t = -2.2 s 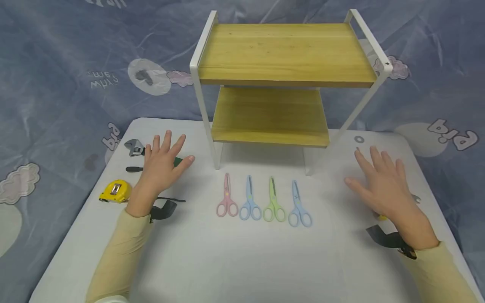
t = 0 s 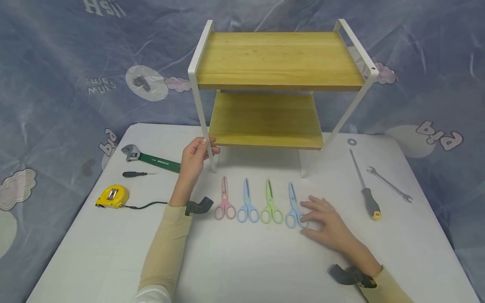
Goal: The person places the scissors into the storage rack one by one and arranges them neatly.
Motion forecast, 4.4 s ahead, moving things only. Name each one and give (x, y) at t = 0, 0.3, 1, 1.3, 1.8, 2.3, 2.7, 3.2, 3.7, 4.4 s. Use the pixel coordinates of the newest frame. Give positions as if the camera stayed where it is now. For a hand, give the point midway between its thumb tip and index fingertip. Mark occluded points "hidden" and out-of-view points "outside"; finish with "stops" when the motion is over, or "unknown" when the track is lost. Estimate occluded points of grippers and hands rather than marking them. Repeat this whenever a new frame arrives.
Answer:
light blue scissors: (294, 209) (294, 208) (300, 207) (301, 209) (301, 218) (298, 218) (298, 216) (298, 214) (299, 204) (283, 170)
right hand: (308, 227) (309, 227) (317, 219) (316, 215) (313, 223) (308, 230) (306, 228) (306, 226) (306, 215) (294, 187)

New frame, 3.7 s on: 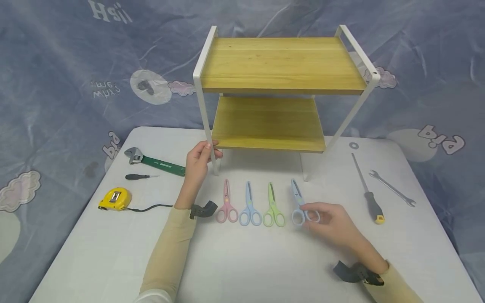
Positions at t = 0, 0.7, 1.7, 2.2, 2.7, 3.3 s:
light blue scissors: (301, 207) (286, 172) (243, 105) (227, 76) (217, 76) (222, 66)
right hand: (309, 218) (297, 189) (254, 120) (228, 83) (218, 80) (223, 69)

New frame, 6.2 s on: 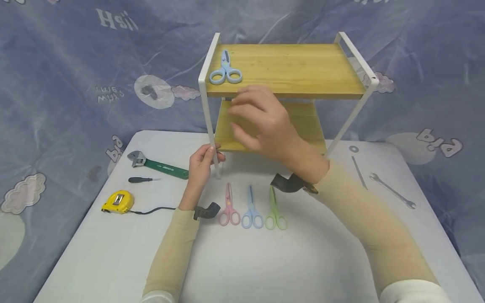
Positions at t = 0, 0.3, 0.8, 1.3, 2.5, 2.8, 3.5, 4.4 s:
light green scissors: (274, 210) (274, 210) (274, 210) (274, 210) (274, 210) (275, 209) (279, 208) (285, 210)
right hand: (236, 115) (244, 154) (264, 193) (282, 218) (285, 227) (284, 227) (290, 223) (297, 221)

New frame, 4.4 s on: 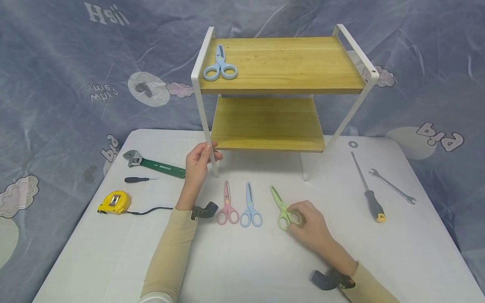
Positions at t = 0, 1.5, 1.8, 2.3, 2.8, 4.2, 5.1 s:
right hand: (296, 219) (287, 227) (285, 229) (285, 225) (285, 225) (288, 224) (289, 229)

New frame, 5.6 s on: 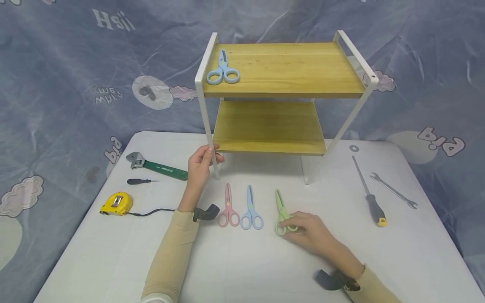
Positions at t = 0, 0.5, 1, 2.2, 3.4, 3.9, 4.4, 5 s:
light green scissors: (283, 214) (285, 203) (283, 186) (276, 119) (259, 68) (257, 68) stops
right hand: (288, 231) (289, 223) (287, 207) (285, 141) (258, 79) stops

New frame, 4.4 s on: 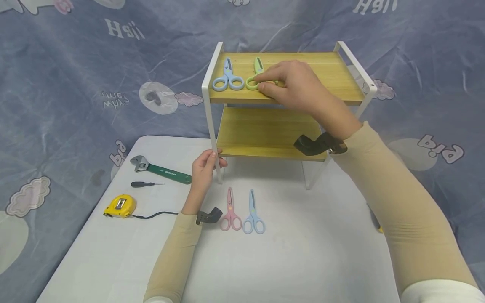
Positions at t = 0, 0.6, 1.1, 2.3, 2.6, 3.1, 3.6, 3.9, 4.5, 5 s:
right hand: (262, 83) (261, 84) (263, 83) (271, 111) (279, 156) (280, 199) (274, 212) (266, 220) (261, 229) (259, 231)

